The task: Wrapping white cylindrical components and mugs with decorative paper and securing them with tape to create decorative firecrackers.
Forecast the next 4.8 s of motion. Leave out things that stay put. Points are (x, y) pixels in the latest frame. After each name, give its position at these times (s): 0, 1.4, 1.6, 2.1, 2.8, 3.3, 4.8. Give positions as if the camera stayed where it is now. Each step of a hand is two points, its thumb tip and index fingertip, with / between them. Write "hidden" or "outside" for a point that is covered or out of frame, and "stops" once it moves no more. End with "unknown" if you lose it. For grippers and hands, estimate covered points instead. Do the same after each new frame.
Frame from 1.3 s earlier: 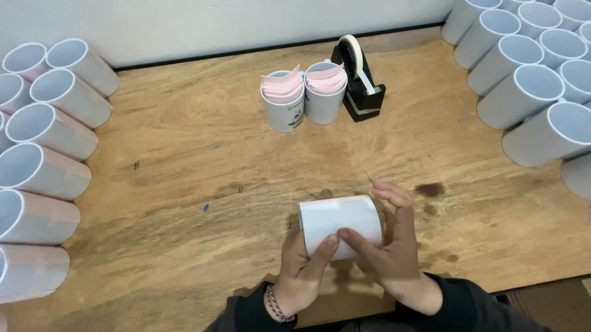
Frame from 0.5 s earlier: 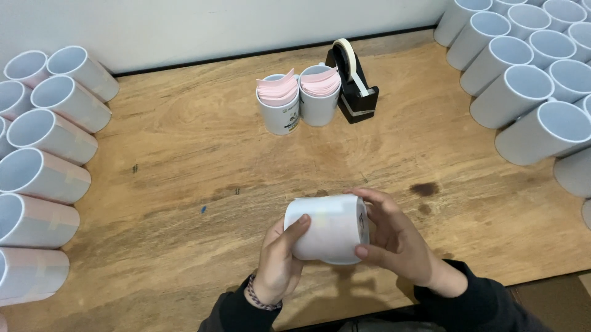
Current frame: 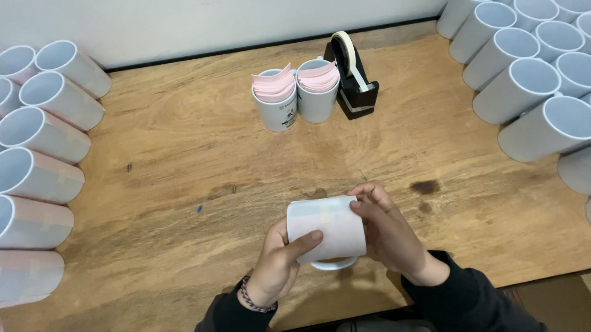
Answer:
white mug wrapped in pink paper: (326, 230) outside outside outside outside outside hidden
left hand: (319, 233)/(323, 204) outside outside outside outside outside (212, 261)/(196, 241)
right hand: (354, 201)/(352, 197) outside/(183, 311) outside/(149, 290) outside outside/(7, 310) outside/(15, 306) (216, 220)/(215, 181)

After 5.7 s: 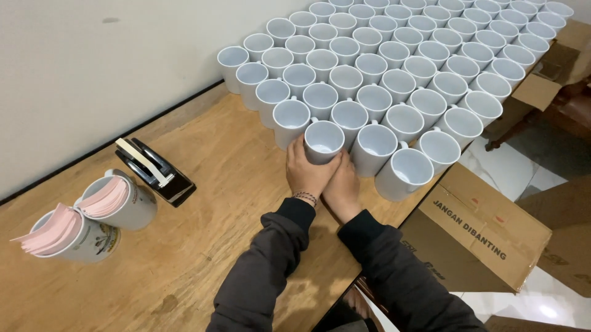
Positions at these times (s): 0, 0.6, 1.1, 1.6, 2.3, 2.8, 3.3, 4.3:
white mug: (323, 142) (363, 174) (376, 218) (399, 245) (391, 242) stops
left hand: (339, 159)/(306, 135) (374, 200)/(337, 168) (383, 235)/(384, 222) (394, 249)/(391, 225) (389, 251)/(385, 225) (389, 252)/(391, 231) stops
right hand: (318, 169)/(341, 148) (350, 188)/(390, 167) (370, 236)/(377, 212) (362, 132)/(370, 131) (376, 138)/(384, 126) (375, 131)/(373, 136) stops

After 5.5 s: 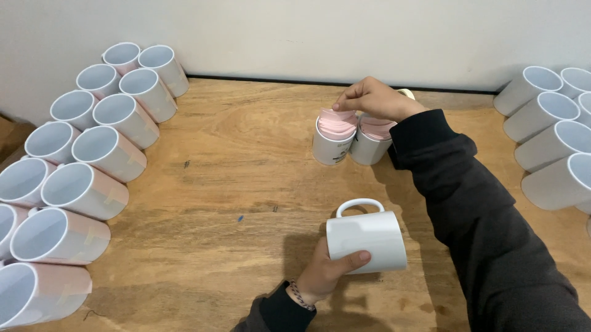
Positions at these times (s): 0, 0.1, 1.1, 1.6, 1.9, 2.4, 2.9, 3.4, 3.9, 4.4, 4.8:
right hand: (335, 107)/(336, 114) (336, 106)/(334, 112) (327, 107)/(331, 115) (327, 107)/(337, 117) (329, 106)/(330, 113) (331, 95)/(338, 77) (341, 95)/(333, 88) (338, 97)/(337, 91) (338, 103)/(337, 104) (336, 100)/(336, 102) (336, 104)/(336, 99)

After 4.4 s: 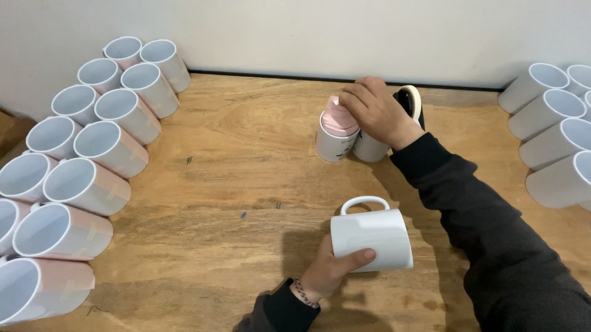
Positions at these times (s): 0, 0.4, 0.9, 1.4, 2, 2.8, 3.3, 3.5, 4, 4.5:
white mug: (371, 241) (373, 240) (371, 240) (370, 239) (381, 259) (423, 291) (424, 287) (422, 282) (414, 286) (412, 289)
pink paper sheet: (338, 104) (338, 106) (341, 98) (383, 121) (416, 263) (425, 301) (427, 300) (426, 296) (417, 305) (415, 308)
left hand: (371, 250)/(374, 226) (371, 251)/(371, 224) (370, 249)/(373, 224) (365, 244)/(370, 224) (373, 258)/(381, 238) (425, 321)/(431, 270) (433, 321)/(447, 291) (426, 317)/(432, 276) (424, 306)/(425, 261) (422, 315)/(427, 264)
right hand: (343, 96)/(343, 97) (343, 100)/(343, 95) (350, 92)/(347, 94) (386, 92)/(402, 90) (391, 246)/(381, 197) (444, 307)/(434, 281) (435, 324)/(454, 301) (433, 320)/(453, 300) (430, 325)/(439, 307) (428, 331)/(435, 306)

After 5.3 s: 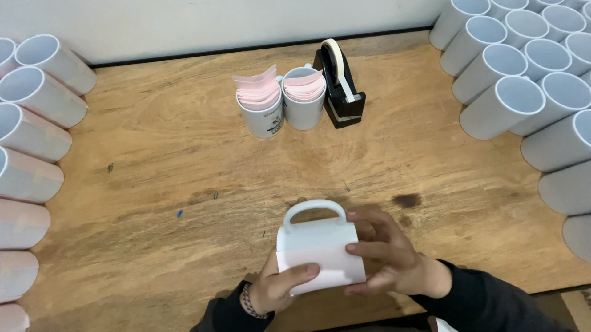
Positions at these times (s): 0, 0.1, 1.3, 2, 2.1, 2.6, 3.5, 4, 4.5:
white mug: (319, 255) (319, 255) (314, 252) (310, 252) (311, 253) (309, 254) (317, 260) (314, 261) (318, 268)
pink paper sheet: (321, 267) (321, 266) (313, 262) (310, 262) (312, 263) (310, 265) (318, 270) (312, 275) (316, 284)
small piece of tape: hidden hidden hidden (354, 95) (356, 100) (352, 109) (329, 243) (324, 244) (322, 256)
left hand: (319, 267)/(328, 223) (316, 262)/(328, 220) (306, 256)/(315, 221) (301, 256)/(315, 223) (303, 256)/(314, 226) (302, 261)/(317, 225) (315, 269)/(328, 230) (316, 275)/(332, 235) (320, 285)/(336, 238)
right hand: (348, 293)/(349, 253) (347, 293)/(348, 247) (373, 88)/(368, 85) (354, 91)/(352, 91) (357, 96)/(355, 97) (352, 104)/(353, 113) (334, 243)/(328, 250) (325, 250)/(320, 253) (329, 263)/(324, 257)

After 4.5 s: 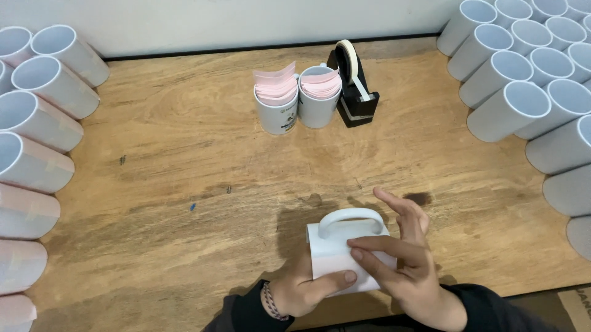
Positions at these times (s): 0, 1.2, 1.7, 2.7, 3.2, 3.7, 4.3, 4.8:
white mug: (349, 255) (344, 249) (354, 227) (356, 228) (358, 229) (359, 228) (350, 221) (339, 215)
pink paper sheet: (347, 271) (344, 255) (354, 228) (356, 228) (358, 229) (359, 227) (350, 219) (338, 212)
small piece of tape: (350, 245) (342, 232) (354, 199) (354, 200) (356, 200) (357, 199) hidden hidden
left hand: (353, 271)/(365, 228) (333, 250)/(349, 221) (345, 243)/(343, 215) (347, 253)/(345, 221) (348, 257)/(347, 220) (349, 256)/(351, 220) (344, 245)/(341, 210) (332, 236)/(331, 207)
right hand: (356, 252)/(353, 246) (367, 292)/(370, 239) (374, 255)/(382, 203) (395, 253)/(382, 202) (394, 251)/(382, 199) (395, 252)/(383, 200) (402, 247)/(382, 176) (378, 84)/(374, 91)

